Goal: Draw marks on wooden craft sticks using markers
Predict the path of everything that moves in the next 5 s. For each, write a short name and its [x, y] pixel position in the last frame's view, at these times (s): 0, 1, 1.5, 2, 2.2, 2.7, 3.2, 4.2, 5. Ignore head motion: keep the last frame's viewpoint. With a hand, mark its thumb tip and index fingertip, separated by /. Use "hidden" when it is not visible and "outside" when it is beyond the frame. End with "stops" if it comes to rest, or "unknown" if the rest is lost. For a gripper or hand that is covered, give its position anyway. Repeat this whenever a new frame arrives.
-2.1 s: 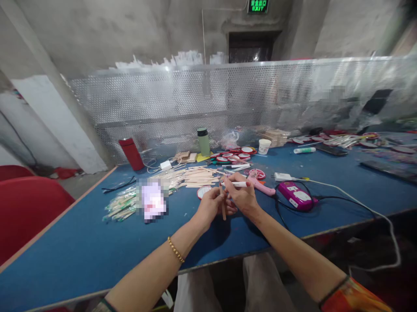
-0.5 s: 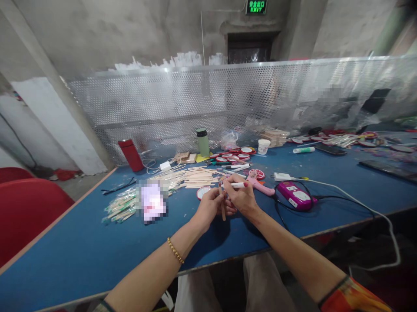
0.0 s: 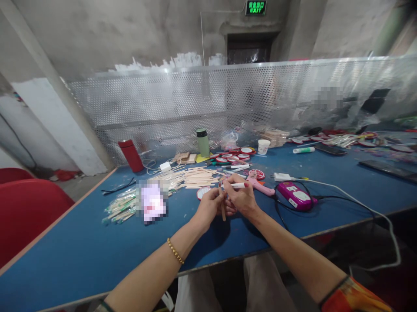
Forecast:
wooden craft stick: [222, 205] [222, 204] [222, 203] [222, 204] [222, 205] [222, 205] [222, 204] [223, 205] [212, 188]
left hand: [232, 191]/[227, 195] [231, 190]/[227, 195] [230, 189]/[226, 194] [230, 190]/[226, 193] [230, 190]/[226, 194] [231, 190]/[226, 194] [231, 190]/[227, 195] [231, 191]/[226, 195] [220, 176]/[218, 177]

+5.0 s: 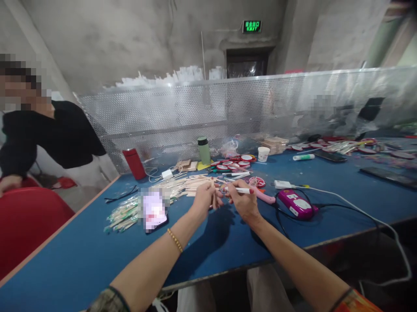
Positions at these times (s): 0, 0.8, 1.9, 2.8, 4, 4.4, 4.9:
wooden craft stick: [214, 196] [219, 212] [222, 217] stops
left hand: [221, 183]/[219, 185] [227, 198]/[225, 203] stops
right hand: [228, 182]/[229, 190] [226, 185]/[227, 193] [222, 191]/[224, 199] stops

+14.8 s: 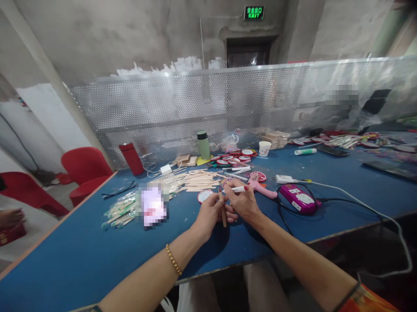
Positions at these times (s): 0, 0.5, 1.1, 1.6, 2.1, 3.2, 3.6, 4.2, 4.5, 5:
wooden craft stick: [223, 211] [223, 212] [213, 167] [212, 192] [215, 208] [221, 211] stops
white marker with red end: [236, 189] [236, 189] [242, 186] [250, 183] [240, 187] [234, 192] stops
left hand: [230, 195]/[228, 199] [230, 195]/[228, 199] [217, 158]/[217, 159] [217, 183]/[217, 182] [220, 197]/[219, 198] [226, 195]/[223, 199] stops
right hand: [223, 184]/[225, 193] [223, 184]/[226, 193] [228, 176]/[229, 186] [235, 174]/[235, 184] [225, 180]/[228, 190] [220, 187]/[223, 195] stops

